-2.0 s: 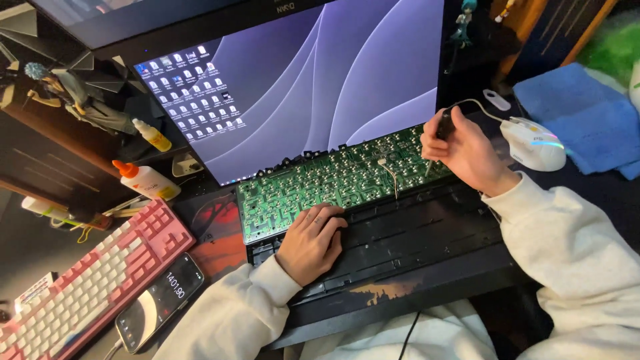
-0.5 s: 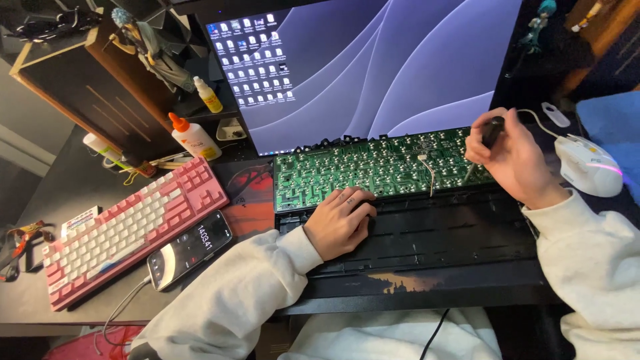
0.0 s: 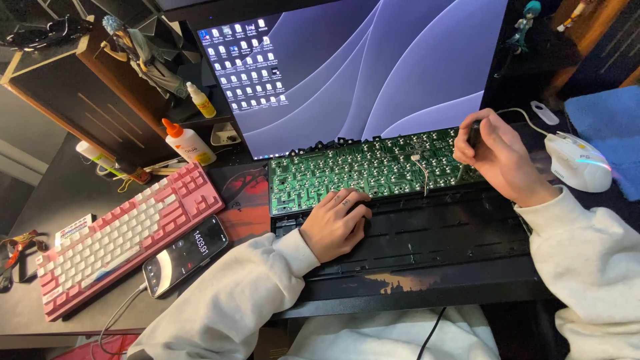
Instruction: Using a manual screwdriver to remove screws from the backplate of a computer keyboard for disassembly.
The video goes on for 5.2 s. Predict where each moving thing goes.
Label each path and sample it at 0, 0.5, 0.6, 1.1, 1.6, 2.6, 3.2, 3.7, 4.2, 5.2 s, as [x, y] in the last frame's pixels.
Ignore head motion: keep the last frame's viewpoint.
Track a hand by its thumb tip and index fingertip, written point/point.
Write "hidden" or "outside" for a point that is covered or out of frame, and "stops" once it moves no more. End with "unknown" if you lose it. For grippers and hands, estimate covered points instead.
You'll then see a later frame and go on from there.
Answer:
right hand: [483, 119]/[466, 129] [474, 120]/[459, 140] [473, 120]/[457, 139] [488, 111]/[470, 134] [498, 105]/[475, 132] [488, 120]/[478, 133] [497, 112]/[467, 135] [497, 111]/[468, 139] [485, 117]/[475, 138] [482, 125]/[478, 130]

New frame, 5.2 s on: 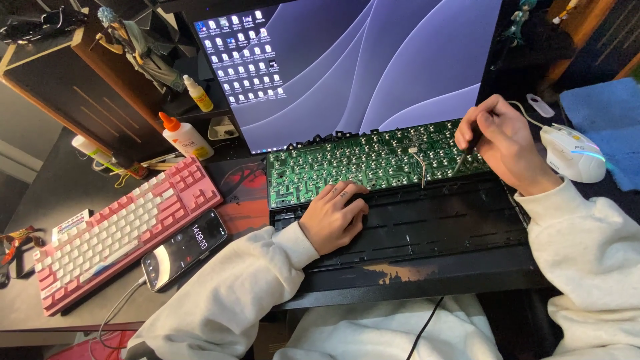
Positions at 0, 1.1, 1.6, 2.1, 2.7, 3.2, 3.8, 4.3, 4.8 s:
black-handled screwdriver: [468, 146] [469, 144] [472, 143] [498, 135] [510, 125] [508, 124] [511, 121] [511, 122] [507, 124]
right hand: [480, 116]/[475, 121] [487, 110]/[483, 126] [483, 115]/[478, 125] [527, 86]/[500, 111] [538, 81]/[514, 103] [537, 81]/[505, 102] [539, 80]/[512, 93] [544, 80]/[511, 94] [545, 82]/[508, 97]

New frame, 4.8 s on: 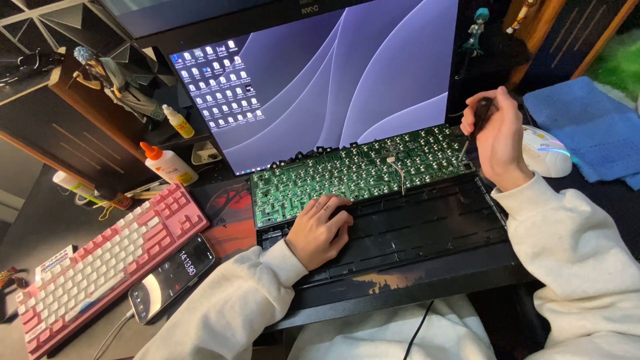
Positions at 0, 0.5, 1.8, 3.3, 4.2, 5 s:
right hand: [501, 89]/[471, 104] [495, 89]/[470, 105] [471, 97]/[471, 104] [477, 94]/[482, 100] [475, 94]/[485, 100] [477, 95]/[475, 111]

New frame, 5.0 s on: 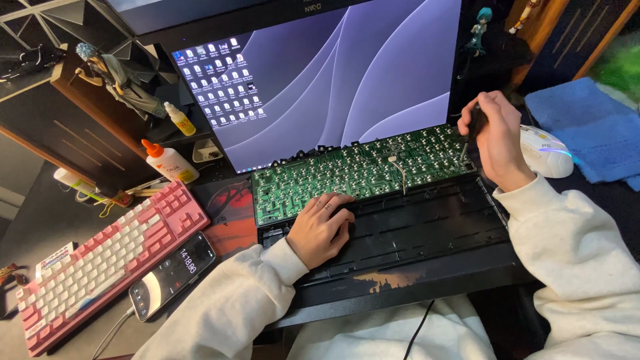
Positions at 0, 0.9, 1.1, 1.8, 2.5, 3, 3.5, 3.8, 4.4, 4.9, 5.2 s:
black-handled screwdriver: [471, 133] [472, 132] [475, 131] [472, 132] [476, 130] [476, 131] [473, 132] [474, 131] [472, 133] [476, 128] [453, 142]
right hand: [480, 94]/[477, 110] [478, 93]/[486, 103] [494, 88]/[472, 111] [479, 93]/[483, 107] [501, 88]/[475, 109] [497, 88]/[475, 110] [491, 91]/[473, 110] [491, 89]/[472, 106] [482, 91]/[484, 105] [492, 91]/[474, 114] [480, 99]/[457, 121]

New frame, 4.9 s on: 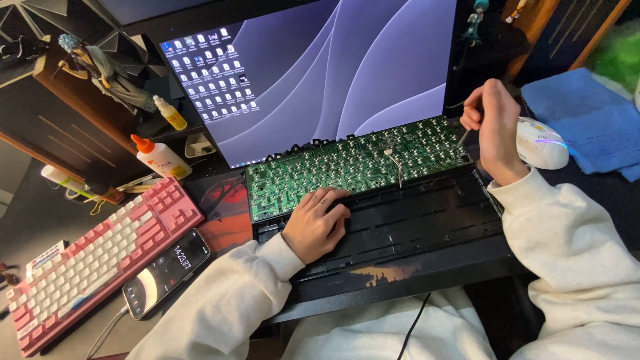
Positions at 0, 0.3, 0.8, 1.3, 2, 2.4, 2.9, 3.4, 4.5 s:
black-handled screwdriver: [473, 120] [450, 134] [445, 136] [446, 137] [439, 139] [442, 138] [441, 140] [442, 143] [439, 145]
right hand: [489, 82]/[471, 105] [477, 90]/[454, 113] [470, 93]/[442, 119] [477, 90]/[439, 113] [453, 101]/[432, 109] [459, 95]/[438, 102] [437, 115]/[450, 109] [461, 97]/[434, 120] [447, 106]/[436, 116]

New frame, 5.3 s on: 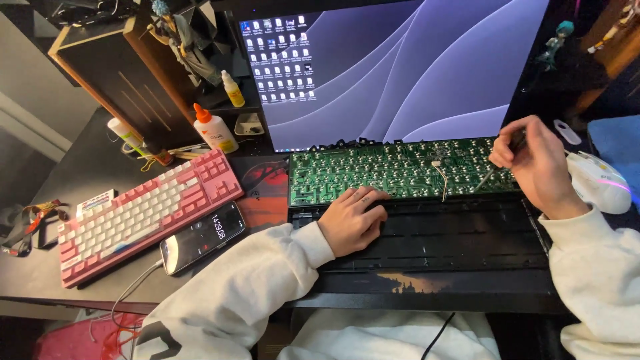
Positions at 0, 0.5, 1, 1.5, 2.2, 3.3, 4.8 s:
right hand: [530, 122]/[504, 136] [529, 126]/[506, 138] [541, 120]/[505, 135] [536, 118]/[500, 141] [518, 132]/[510, 146] [528, 123]/[492, 142] [530, 126]/[497, 147]

